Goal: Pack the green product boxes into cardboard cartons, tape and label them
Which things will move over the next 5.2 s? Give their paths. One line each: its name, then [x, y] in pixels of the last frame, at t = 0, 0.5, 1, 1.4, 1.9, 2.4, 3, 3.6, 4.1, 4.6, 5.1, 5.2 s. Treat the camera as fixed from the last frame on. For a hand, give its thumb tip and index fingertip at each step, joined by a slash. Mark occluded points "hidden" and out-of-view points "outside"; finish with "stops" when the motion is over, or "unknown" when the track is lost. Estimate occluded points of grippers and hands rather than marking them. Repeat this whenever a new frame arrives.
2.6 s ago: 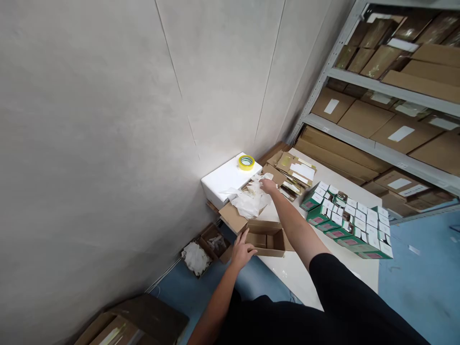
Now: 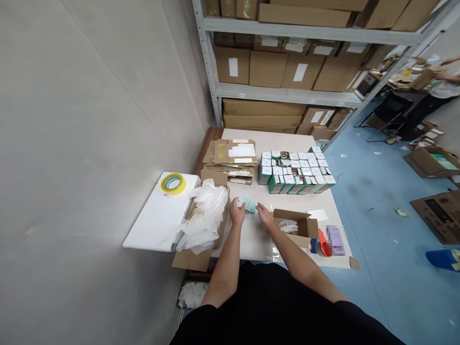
small brown cardboard carton: [293, 228] [293, 228] [293, 228] [296, 228] [293, 233] [266, 250] [232, 274] [229, 281] [230, 279] [234, 276] stops
green product box: [247, 205] [256, 202] [292, 225] [292, 229] [288, 234] [263, 253] [235, 273] [234, 278] [234, 277] [238, 274] stops
left hand: [242, 204]/[238, 198] [242, 203]/[240, 198] [280, 218]/[273, 209] [283, 241]/[279, 227] [282, 245]/[281, 243] [261, 268]/[259, 266] [232, 298]/[232, 297] [229, 304]/[229, 303] [228, 304]/[229, 302] [233, 301]/[233, 299] stops

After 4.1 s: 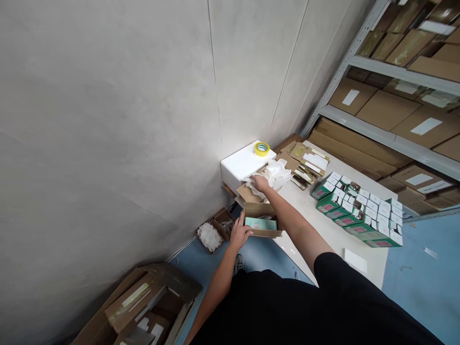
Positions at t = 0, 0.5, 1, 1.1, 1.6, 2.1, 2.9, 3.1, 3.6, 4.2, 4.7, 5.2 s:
small brown cardboard carton: [261, 220] [265, 221] [266, 221] [265, 220] [270, 222] [300, 223] [314, 229] [311, 229] [311, 230] [312, 226] [312, 229] [312, 234]
green product box: [261, 224] [265, 225] [266, 224] [265, 224] [269, 226] [300, 226] [316, 228] [312, 228] [313, 230] [312, 227] hidden hidden
white padding sheet: hidden hidden hidden [256, 177] [263, 166] [321, 189] [321, 231] [317, 231] [316, 230] [316, 227] hidden hidden
left hand: [251, 232]/[251, 232] [255, 234]/[255, 233] [256, 233]/[256, 233] [255, 233]/[256, 233] [259, 233]/[259, 233] [288, 231]/[287, 230] [301, 231]/[304, 227] [296, 221]/[294, 208] [294, 230]/[303, 225] [300, 218]/[305, 211] [303, 219]/[311, 218] [307, 233]/[308, 225]
right hand: [252, 184]/[250, 178] [266, 176]/[266, 170] [255, 179]/[259, 173] [254, 180]/[258, 174] [266, 166]/[265, 165] [326, 200]/[323, 196] [338, 245]/[339, 238] [333, 248]/[339, 244] [320, 245]/[328, 241] [325, 245]/[326, 250] [325, 246]/[334, 247] [341, 258]/[347, 254]

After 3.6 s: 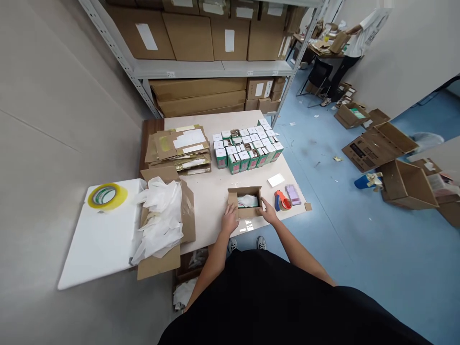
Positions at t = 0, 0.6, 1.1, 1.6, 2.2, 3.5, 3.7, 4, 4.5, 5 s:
orange and blue tape dispenser: [282, 200] [282, 200] [282, 200] [286, 198] [282, 199] [266, 204] [266, 205] [265, 204] [264, 201] [263, 195]
left hand: [237, 219]/[239, 206] [232, 206]/[229, 195] [234, 204]/[238, 195] [247, 208]/[242, 200] [249, 218]/[242, 201] [264, 196]/[264, 198] unknown
right hand: [259, 208]/[260, 197] [261, 203]/[265, 204] [262, 202]/[266, 195] [274, 197]/[274, 189] [279, 205]/[279, 201] [264, 212]/[263, 207] [265, 212]/[263, 207] [265, 212]/[264, 207] [266, 209]/[263, 204] [266, 201]/[262, 196]

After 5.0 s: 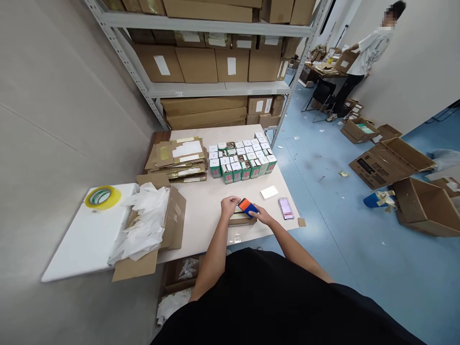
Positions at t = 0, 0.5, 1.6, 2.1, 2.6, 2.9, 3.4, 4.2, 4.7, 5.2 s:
small brown cardboard carton: [241, 216] [241, 216] [241, 216] [241, 216] [240, 216] [240, 216] [243, 214] [227, 213] [216, 215] [247, 212]
orange and blue tape dispenser: [248, 207] [250, 210] [244, 212] [242, 212] [240, 212] [240, 211] [271, 208] [237, 206] [214, 208] [247, 204]
left hand: [239, 199]/[240, 200] [231, 200]/[232, 201] [211, 212]/[212, 213] [218, 216]/[218, 217] unknown
right hand: [249, 213]/[247, 208] [250, 211]/[255, 215] [243, 213]/[251, 214] [240, 213]/[248, 212] [240, 213]/[247, 210] [239, 213]/[246, 210] [270, 208]/[277, 207] [237, 206]/[245, 205] [215, 208]/[224, 205] [247, 205]/[254, 203]

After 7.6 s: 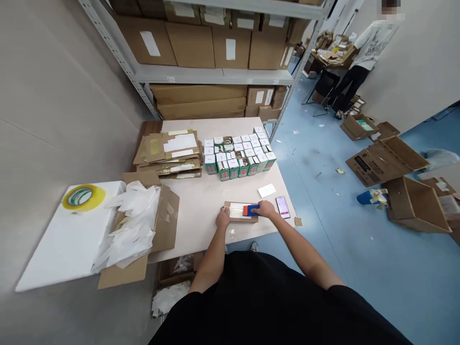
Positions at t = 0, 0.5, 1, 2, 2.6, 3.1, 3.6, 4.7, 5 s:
small brown cardboard carton: [241, 213] [238, 212] [232, 212] [218, 212] [217, 212] [223, 208] [225, 205] stops
orange and blue tape dispenser: [252, 210] [270, 214] [238, 208] [244, 205] [254, 210] stops
right hand: [252, 211]/[258, 210] [272, 213]/[277, 213] [238, 208]/[245, 208] [242, 209]/[248, 206] [252, 214]/[251, 209] [238, 203]/[235, 205] [251, 202]/[253, 193] [268, 202]/[264, 197] [274, 191]/[272, 187]

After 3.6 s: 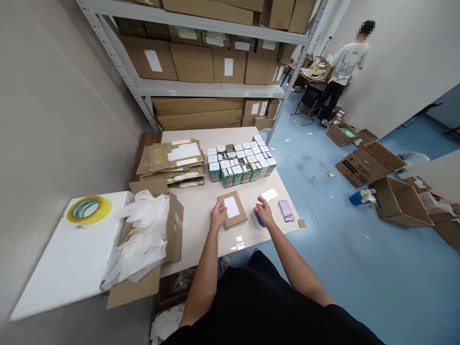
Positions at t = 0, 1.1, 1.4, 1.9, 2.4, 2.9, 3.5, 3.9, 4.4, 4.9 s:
folded strip of white labels: [270, 195] [270, 191] [272, 189] [270, 184] [274, 184] [280, 184] [275, 190] [272, 190] [282, 189] [284, 188]
single white label: hidden hidden hidden hidden hidden hidden hidden hidden [262, 190] [249, 183]
right hand: [260, 204]/[261, 196] [273, 205]/[268, 201] [278, 194]/[275, 190] [274, 178]/[275, 183] [273, 180]/[272, 181] [275, 181]/[277, 176] [272, 186]/[275, 184] [272, 187]/[268, 185] [276, 183]/[275, 185] [279, 188]/[274, 182]

